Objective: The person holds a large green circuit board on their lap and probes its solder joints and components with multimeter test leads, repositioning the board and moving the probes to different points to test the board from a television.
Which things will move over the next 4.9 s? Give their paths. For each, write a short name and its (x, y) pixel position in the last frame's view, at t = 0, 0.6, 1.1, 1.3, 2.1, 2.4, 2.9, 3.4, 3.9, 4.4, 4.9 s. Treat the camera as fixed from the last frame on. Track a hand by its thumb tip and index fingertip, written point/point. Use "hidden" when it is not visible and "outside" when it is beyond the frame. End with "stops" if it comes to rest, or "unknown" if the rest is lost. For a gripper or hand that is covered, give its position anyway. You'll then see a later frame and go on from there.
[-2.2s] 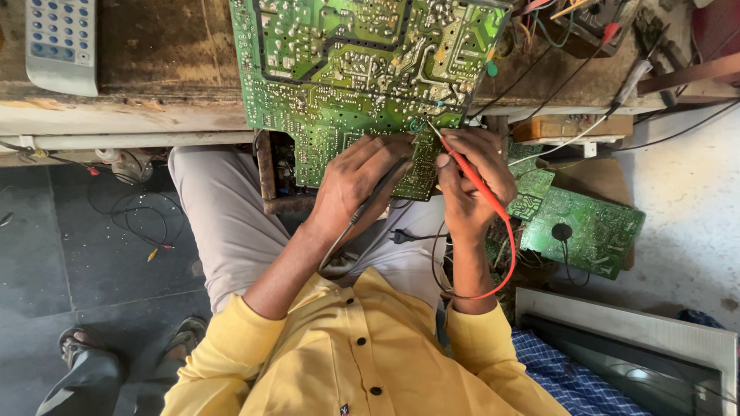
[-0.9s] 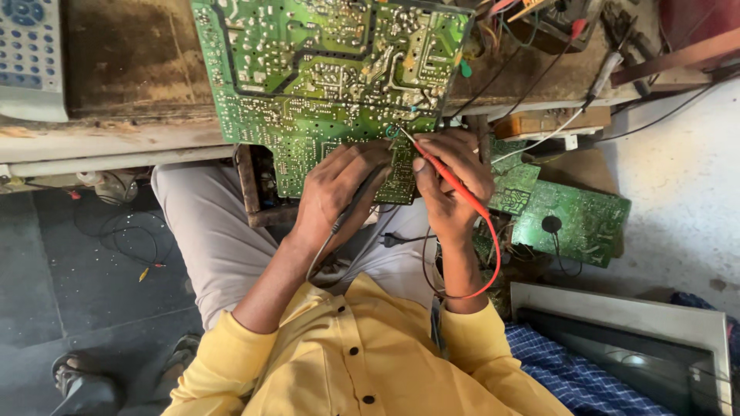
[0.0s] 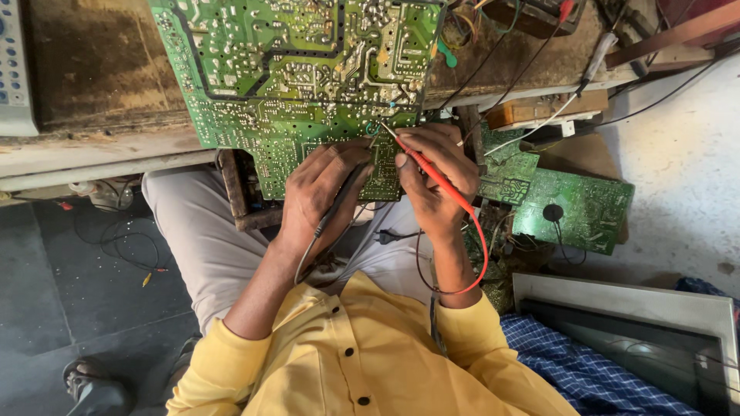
red multimeter probe: (430, 169) (440, 165) (446, 165) (448, 164) (443, 172) stops
black multimeter probe: (342, 193) (350, 189) (350, 188) (349, 187) (347, 186) (347, 187) (347, 183) (348, 179) (346, 179) (344, 181) (348, 190)
left hand: (367, 169)/(368, 155) (372, 168)/(372, 155) (373, 168)/(372, 154) (373, 168)/(372, 154) (374, 166)/(371, 150) (375, 165)/(370, 150) (375, 161)/(366, 145) (374, 157)/(369, 140) (374, 157)/(369, 140) (371, 157)/(366, 141) (375, 166)/(374, 152)
right hand: (400, 152)/(404, 136) (411, 149)/(416, 134) (418, 150)/(425, 135) (419, 152)/(428, 134) (415, 157)/(416, 145) (413, 156)/(414, 144) stops

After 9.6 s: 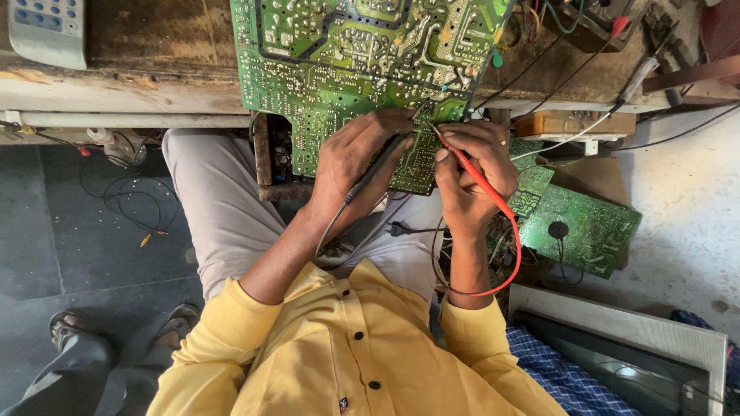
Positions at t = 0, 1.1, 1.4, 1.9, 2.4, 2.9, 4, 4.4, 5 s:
large green circuit board: (365, 66) (365, 66) (365, 66) (365, 66) (365, 66) (365, 66) (365, 66) (363, 68) (351, 78)
red multimeter probe: (473, 170) (469, 170) (468, 170) (466, 170) (465, 172) (464, 172) (469, 171) (489, 166) (470, 206)
black multimeter probe: (379, 161) (379, 161) (379, 161) (378, 162) (377, 163) (374, 164) (375, 162) (361, 240) (334, 219)
left hand: (407, 143)/(407, 125) (408, 143)/(406, 125) (408, 143)/(406, 125) (408, 145)/(406, 128) (406, 145)/(408, 127) (405, 144)/(407, 127) (405, 148)/(403, 130) (391, 225)/(399, 223) (368, 190)/(386, 203)
right hand: (444, 146)/(447, 138) (439, 146)/(444, 135) (438, 146)/(443, 134) (436, 146)/(441, 132) (437, 147)/(440, 133) (436, 148)/(438, 134) (439, 147)/(447, 133) (467, 163)/(472, 133) (447, 165)/(444, 157)

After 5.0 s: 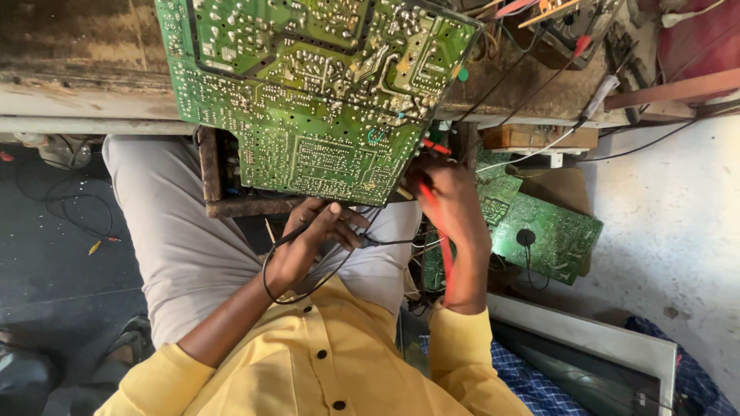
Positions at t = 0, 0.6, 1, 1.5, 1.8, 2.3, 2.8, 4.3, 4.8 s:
large green circuit board: (310, 87) (321, 84) (336, 81) stops
red multimeter probe: (437, 220) (429, 174) hidden hidden hidden hidden hidden hidden hidden
black multimeter probe: (296, 232) (296, 231) (302, 225) (311, 209) stops
left hand: (332, 202)/(352, 215) (352, 212)/(359, 226) (360, 218)/(363, 224) (364, 217)/(370, 230) (367, 216)/(371, 229) stops
right hand: (415, 177)/(412, 168) (473, 70)/(477, 52) (477, 82)/(481, 62) (477, 80)/(487, 35) (465, 78)/(481, 30) (482, 74)/(478, 41) (502, 91)/(505, 77) (444, 121)/(440, 111) (442, 120)/(440, 110)

